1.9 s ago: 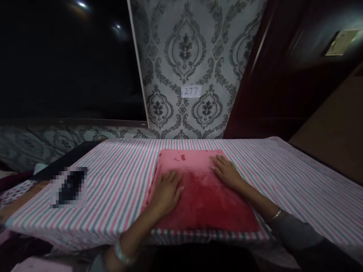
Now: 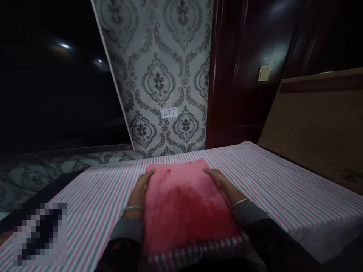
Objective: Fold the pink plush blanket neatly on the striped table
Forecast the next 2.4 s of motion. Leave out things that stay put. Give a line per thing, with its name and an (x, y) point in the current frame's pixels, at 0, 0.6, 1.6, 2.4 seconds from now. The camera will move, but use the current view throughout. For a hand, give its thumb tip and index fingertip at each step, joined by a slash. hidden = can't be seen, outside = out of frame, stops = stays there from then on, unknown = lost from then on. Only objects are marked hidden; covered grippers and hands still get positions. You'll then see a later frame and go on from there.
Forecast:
pink plush blanket: (184, 204) (178, 141) (185, 168) (182, 222)
left hand: (156, 169)/(155, 171) (139, 138)/(134, 130) unknown
right hand: (201, 167)/(201, 173) (218, 136)/(218, 124) (231, 153)/(230, 151) (187, 179)/(188, 171)

